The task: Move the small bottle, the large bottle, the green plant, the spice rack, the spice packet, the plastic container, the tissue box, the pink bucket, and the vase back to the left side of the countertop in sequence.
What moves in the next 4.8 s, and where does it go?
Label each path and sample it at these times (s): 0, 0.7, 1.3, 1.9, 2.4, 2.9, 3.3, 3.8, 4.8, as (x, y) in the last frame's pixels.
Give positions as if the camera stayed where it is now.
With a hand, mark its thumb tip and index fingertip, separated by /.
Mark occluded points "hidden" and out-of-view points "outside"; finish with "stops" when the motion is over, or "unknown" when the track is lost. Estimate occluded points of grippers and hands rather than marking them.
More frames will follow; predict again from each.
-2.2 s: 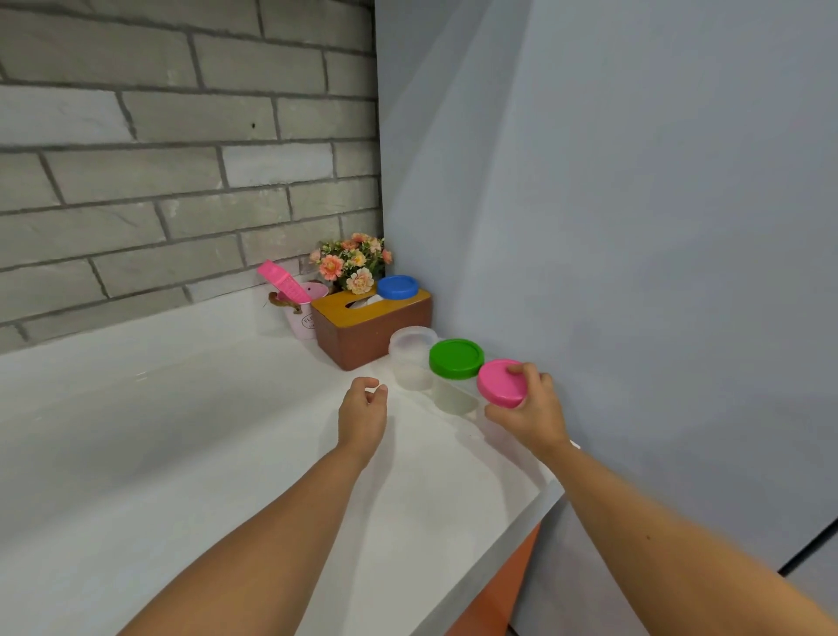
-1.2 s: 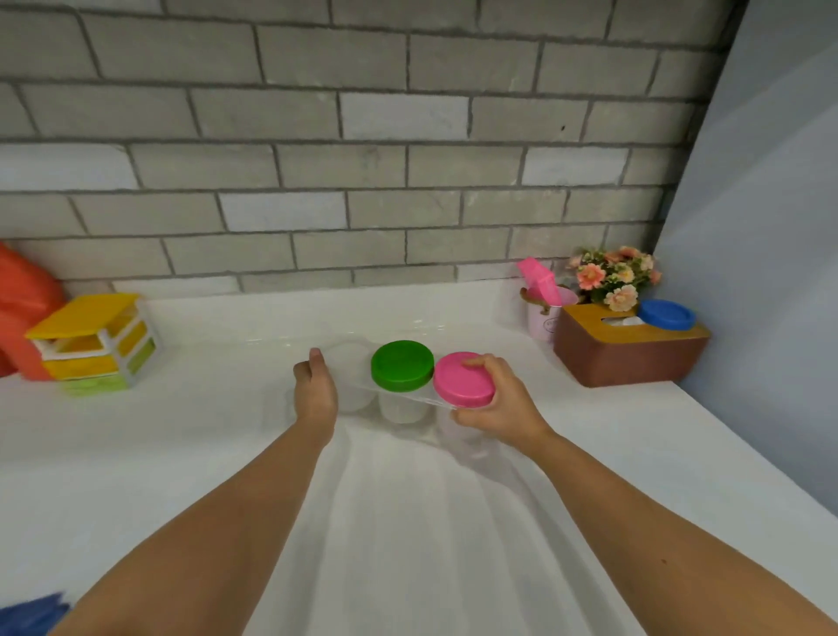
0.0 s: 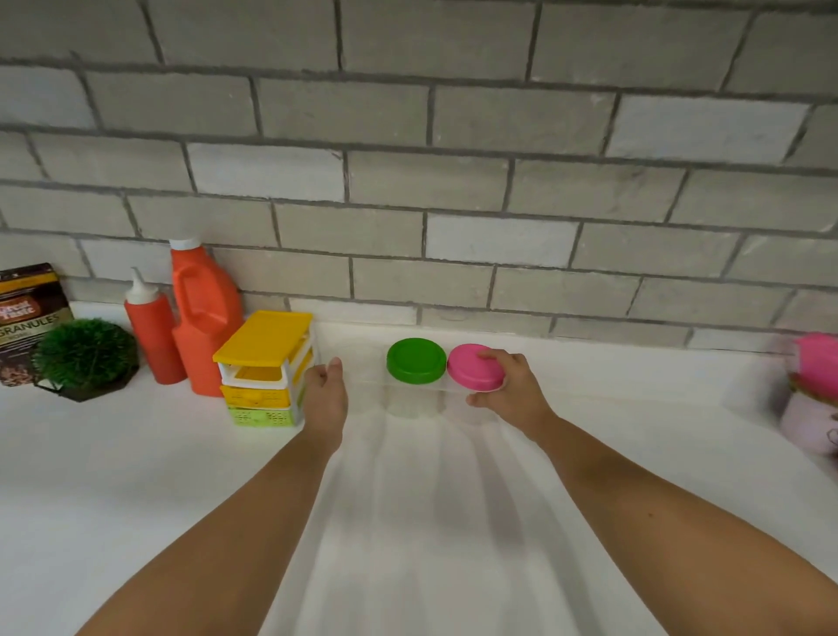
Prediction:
clear three-cup container with green and pink lids: (416, 379) (405, 380) (398, 379) stops
brown tissue box with yellow top: outside outside outside outside outside outside outside outside (784, 477)
left hand: (331, 358)/(328, 364) (327, 363)/(324, 365) (393, 337)/(369, 315) (596, 364)/(571, 335) outside/(820, 421) outside outside outside (830, 455)/(754, 443)
right hand: (468, 404)/(479, 354) (455, 401)/(465, 356) (493, 385)/(500, 351) (715, 430)/(723, 402) outside outside outside outside outside

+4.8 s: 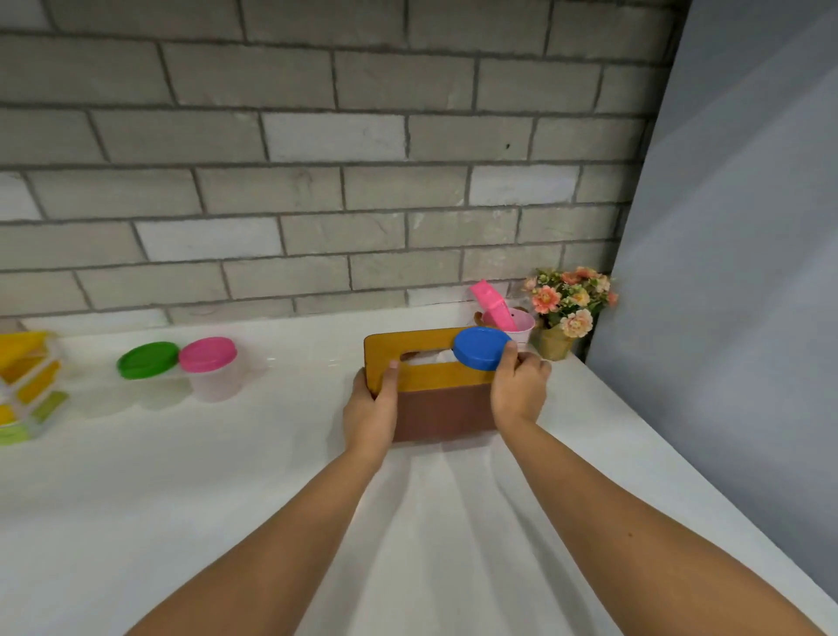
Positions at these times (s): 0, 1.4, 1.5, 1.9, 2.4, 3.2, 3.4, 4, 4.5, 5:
brown tissue box with yellow top: (437, 386) (312, 367) (311, 365) stops
round blue lid: (482, 348) (342, 332) (342, 331) (343, 331) (343, 332) (208, 324) (135, 339) (100, 359) stops
left hand: (389, 356)/(378, 361) (245, 338)/(245, 343) (247, 336)/(245, 341) (245, 338)/(242, 342) (302, 308)/(308, 312) (128, 303)/(164, 310) (35, 315)/(80, 324) (29, 345)/(52, 355) (48, 367)/(53, 367) (52, 366)/(50, 372)
right hand: (517, 341)/(517, 358) (361, 328)/(364, 342) (360, 327)/(363, 339) (352, 329)/(364, 337) (315, 346)/(351, 304) (173, 343)/(212, 302) (91, 358)/(136, 319) (52, 378)/(93, 351) (61, 375)/(108, 350) (68, 382)/(102, 345)

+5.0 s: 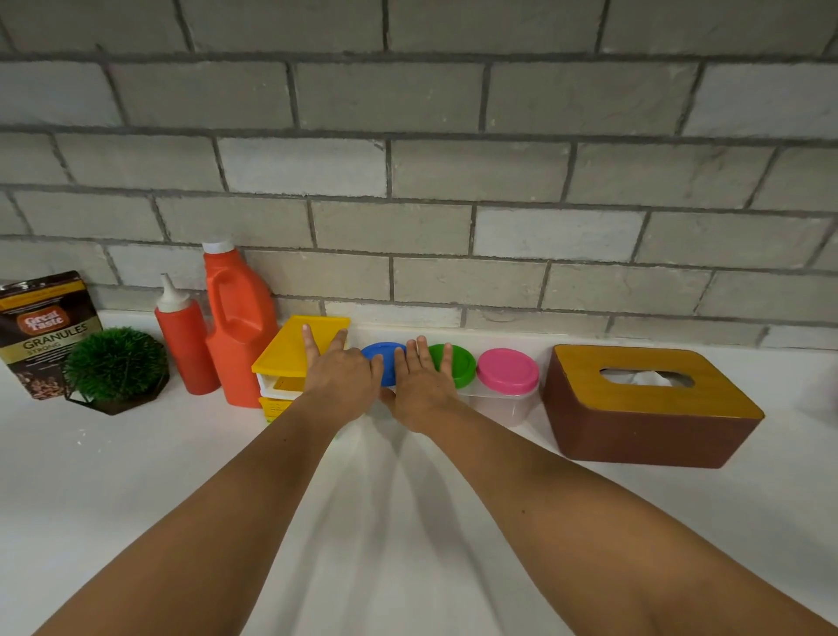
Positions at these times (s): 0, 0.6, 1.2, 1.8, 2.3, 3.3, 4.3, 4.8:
pale pink bucket with rope handles: outside outside outside outside outside (805, 405) (808, 413) (793, 418)
small bright pink plastic drawer: outside outside outside outside outside (830, 359) (828, 370) (822, 350)
left hand: (375, 365)/(362, 368) (426, 330)/(422, 331) (690, 347)/(674, 326) outside outside outside/(828, 370) outside/(795, 367) outside/(787, 344)
right hand: (379, 383)/(400, 343) (462, 340)/(472, 308) (743, 381)/(738, 359) outside outside outside outside outside/(805, 366)

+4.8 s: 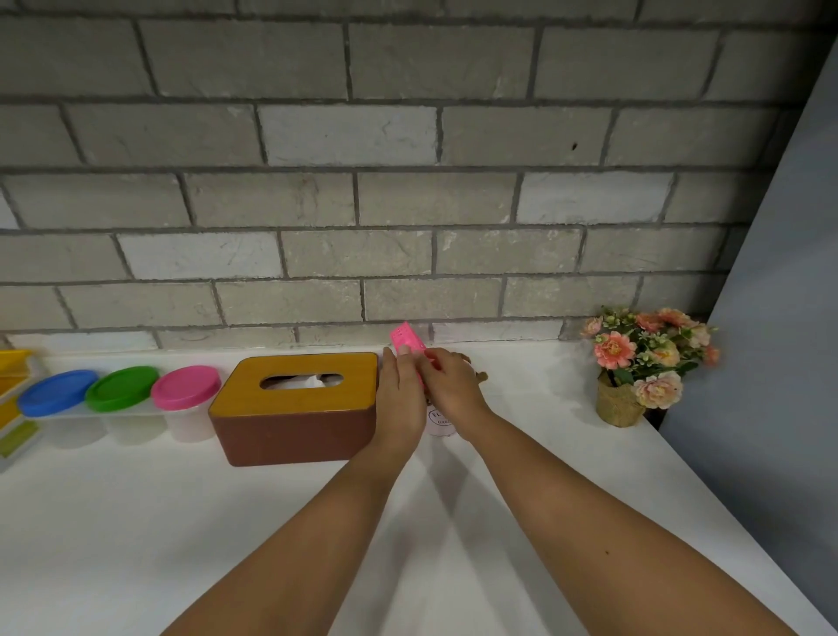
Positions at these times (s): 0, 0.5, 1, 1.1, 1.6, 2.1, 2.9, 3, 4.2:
small bright pink plastic drawer: (410, 344) (417, 331) (377, 319) (355, 320) outside outside outside outside outside
left hand: (405, 337)/(400, 340) (407, 327)/(409, 331) (346, 303)/(354, 300) (316, 311)/(313, 299) outside outside outside outside outside
right hand: (415, 348)/(410, 358) (418, 340)/(413, 365) (390, 325)/(383, 350) (362, 328)/(355, 351) outside outside outside outside outside

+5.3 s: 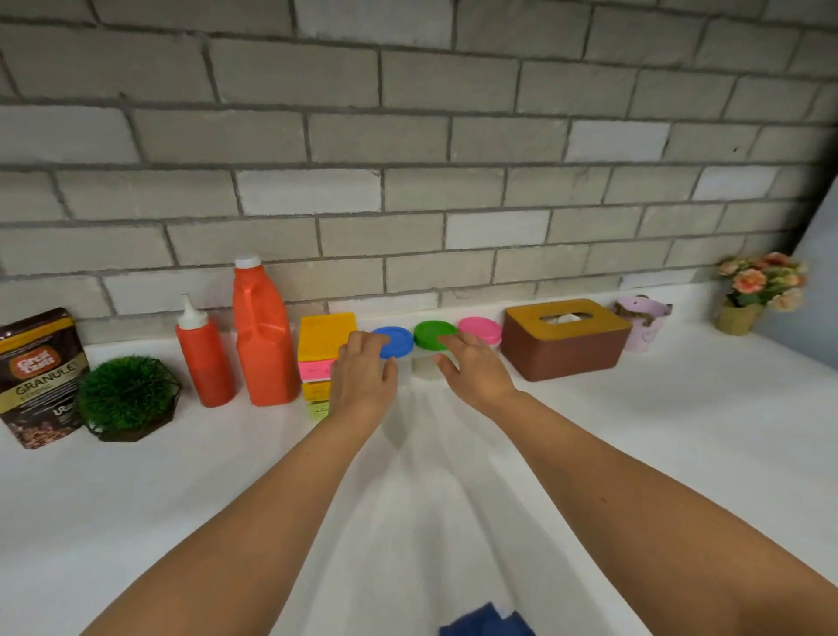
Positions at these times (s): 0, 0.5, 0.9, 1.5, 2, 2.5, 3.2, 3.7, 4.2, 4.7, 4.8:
small vase of peach flowers: (754, 291) (754, 291) (754, 291) (754, 291) (754, 291) (754, 291) (747, 292) (757, 292) (754, 262) (695, 251) (684, 252)
left hand: (386, 359)/(383, 339) (590, 374)/(584, 373) (739, 380)/(725, 379) (782, 336)/(772, 338) (770, 325)/(764, 330) (756, 321)/(746, 326) (724, 308)/(705, 307) (735, 302)/(737, 302) (734, 273)/(727, 271) (681, 262)/(672, 258) (669, 262)/(665, 260)
right hand: (437, 353)/(441, 331) (645, 373)/(637, 373) (804, 378)/(782, 377) outside (827, 327)/(814, 333) (793, 326)/(787, 321) (751, 319)/(754, 298) (759, 316)/(758, 298) (757, 288)/(755, 271) (695, 281)/(694, 262) (684, 284)/(683, 262)

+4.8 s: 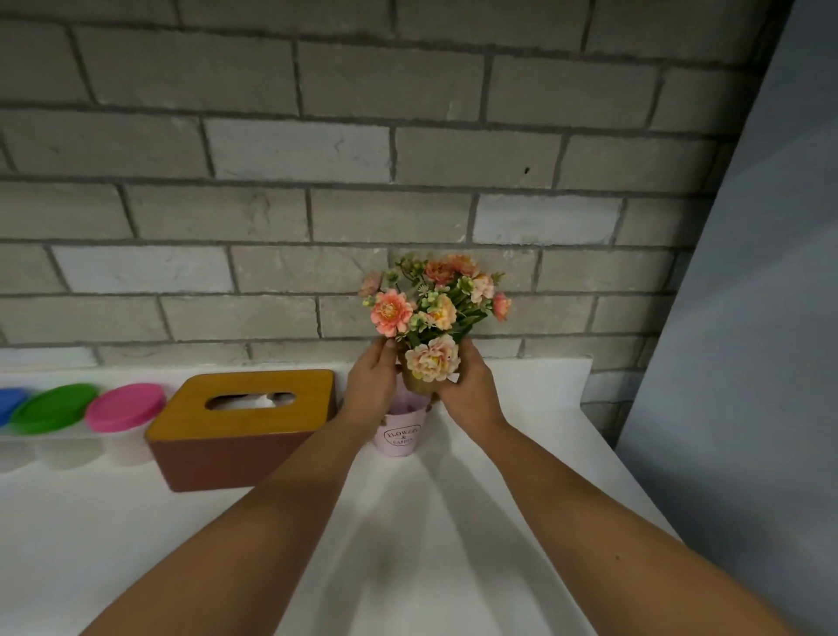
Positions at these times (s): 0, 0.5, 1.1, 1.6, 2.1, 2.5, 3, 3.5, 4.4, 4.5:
small vase of peach flowers: (432, 321) (395, 348) (399, 379) (397, 375) (397, 375) (397, 375) (397, 375) (397, 375) hidden hidden
left hand: (388, 337)/(402, 331) (366, 370)/(376, 372) (373, 405)/(373, 383) (367, 439)/(356, 412) (350, 494)/(332, 463) outside/(233, 628) outside outside unknown
right hand: (417, 371)/(440, 335) (388, 394)/(412, 372) (411, 407)/(423, 402) (420, 431)/(434, 395) (405, 483)/(434, 441) (310, 624)/(338, 564) outside unknown

